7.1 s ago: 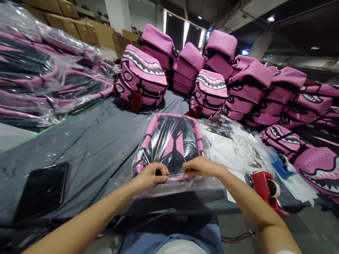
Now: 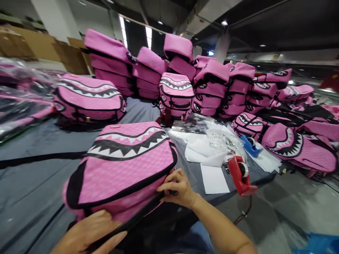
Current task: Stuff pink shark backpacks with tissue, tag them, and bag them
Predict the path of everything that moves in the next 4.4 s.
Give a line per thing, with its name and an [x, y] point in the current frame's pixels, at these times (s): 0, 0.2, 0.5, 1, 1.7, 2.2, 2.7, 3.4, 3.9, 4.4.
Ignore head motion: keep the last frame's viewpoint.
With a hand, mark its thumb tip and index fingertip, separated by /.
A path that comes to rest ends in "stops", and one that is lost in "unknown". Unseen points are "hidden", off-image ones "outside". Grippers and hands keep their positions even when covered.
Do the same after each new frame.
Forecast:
white tissue sheet: [214, 179] [214, 179] [207, 178] [192, 178] outside outside [120, 244] [143, 221] [133, 232] [132, 234]
right hand: [157, 203]/[158, 192] [173, 198]/[174, 186] unknown

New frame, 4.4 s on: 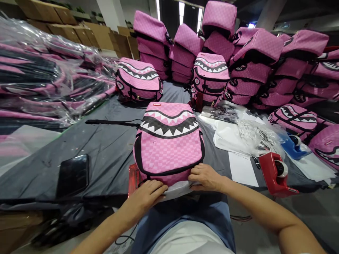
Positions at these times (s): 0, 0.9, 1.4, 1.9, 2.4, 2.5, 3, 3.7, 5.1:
pink shark backpack: [169, 143] [170, 136] [171, 139] [170, 142] stops
white tissue sheet: [177, 190] [177, 164] [184, 173] [181, 180] [183, 184] [183, 182] [184, 182] [185, 185] [179, 188]
left hand: [163, 192]/[168, 190] [154, 166]/[164, 162] [163, 176]/[170, 173] [167, 189]/[170, 186] [167, 184]/[170, 181] [166, 186]/[169, 184] [169, 186]/[176, 179] [173, 194]/[176, 195] [162, 186]/[169, 175]
right hand: [188, 188]/[190, 181] [196, 157]/[195, 158] [199, 160]/[197, 166] [197, 169]/[192, 172] [193, 169]/[195, 172] [193, 168]/[195, 172] [190, 175]/[193, 171] [197, 176]/[198, 179] [202, 165]/[199, 167]

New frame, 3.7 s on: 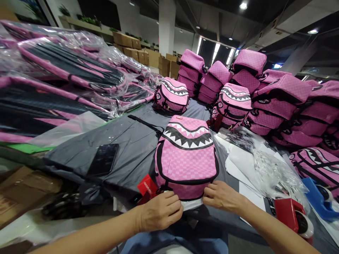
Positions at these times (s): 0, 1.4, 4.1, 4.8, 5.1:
pink shark backpack: [186, 157] [187, 157] hidden [192, 150] [193, 150]
white tissue sheet: [192, 205] [185, 205] hidden [202, 190] [201, 191]
left hand: [180, 210]/[182, 212] [172, 197]/[181, 188] unknown
right hand: [205, 198]/[206, 202] [211, 188]/[207, 189] [239, 210]/[234, 218] [201, 197]/[197, 198] [199, 191]/[197, 191]

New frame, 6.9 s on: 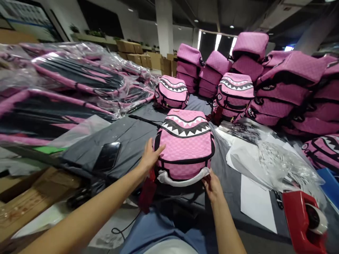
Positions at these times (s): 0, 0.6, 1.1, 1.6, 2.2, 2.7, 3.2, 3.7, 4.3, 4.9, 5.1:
pink shark backpack: [185, 145] [192, 156] [183, 154] [181, 147] stops
white tissue sheet: [183, 182] [170, 204] [180, 208] [169, 187] [161, 185] [161, 185] [161, 185] [154, 179] stops
white tissue sheet: [257, 201] [257, 201] [257, 201] [252, 200] [221, 220] [210, 221] [206, 234] [191, 228] [178, 223] [179, 216] [179, 212]
left hand: [166, 150]/[159, 141] [189, 201]/[199, 210] [174, 190]/[181, 177] [165, 170]/[175, 159] [217, 221]/[221, 223] [203, 227]/[208, 220] [198, 232]/[203, 229] [180, 184]/[184, 185] [171, 195]/[176, 189] [173, 188]/[176, 183] [171, 187]/[177, 183]
right hand: [207, 168]/[205, 171] [153, 163]/[152, 164] [248, 193]/[247, 198] [252, 199]/[254, 206] [234, 233]/[231, 221] [221, 245]/[227, 220] [218, 204]/[218, 214] unknown

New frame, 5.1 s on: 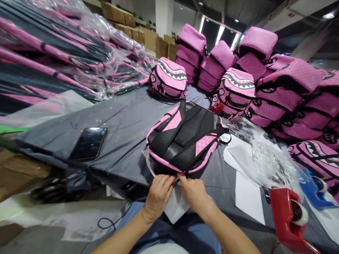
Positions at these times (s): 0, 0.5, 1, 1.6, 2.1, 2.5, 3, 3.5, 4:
white tissue sheet: [150, 169] [145, 163] [154, 169] stops
white tissue sheet: [176, 206] [199, 240] [215, 243] [194, 202] [195, 202] [187, 210] [189, 210] [181, 201] [179, 196]
red hang tag with white barcode label: [177, 205] [177, 205] [173, 205] [163, 216] [182, 210] [181, 202] [176, 199] [174, 204] [172, 205]
left hand: [171, 181]/[176, 177] [168, 172]/[170, 171] [184, 175]/[183, 174] [176, 181]/[171, 190] [183, 192]/[186, 192] [177, 196]/[179, 186] [175, 172]/[176, 173] stops
right hand: [184, 185]/[178, 173] [202, 215]/[201, 222] [223, 234]/[221, 236] [196, 189]/[194, 192] [187, 168]/[191, 176] [178, 174]/[180, 170] [182, 169]/[182, 172] [176, 170]/[177, 175] [181, 178]/[177, 174]

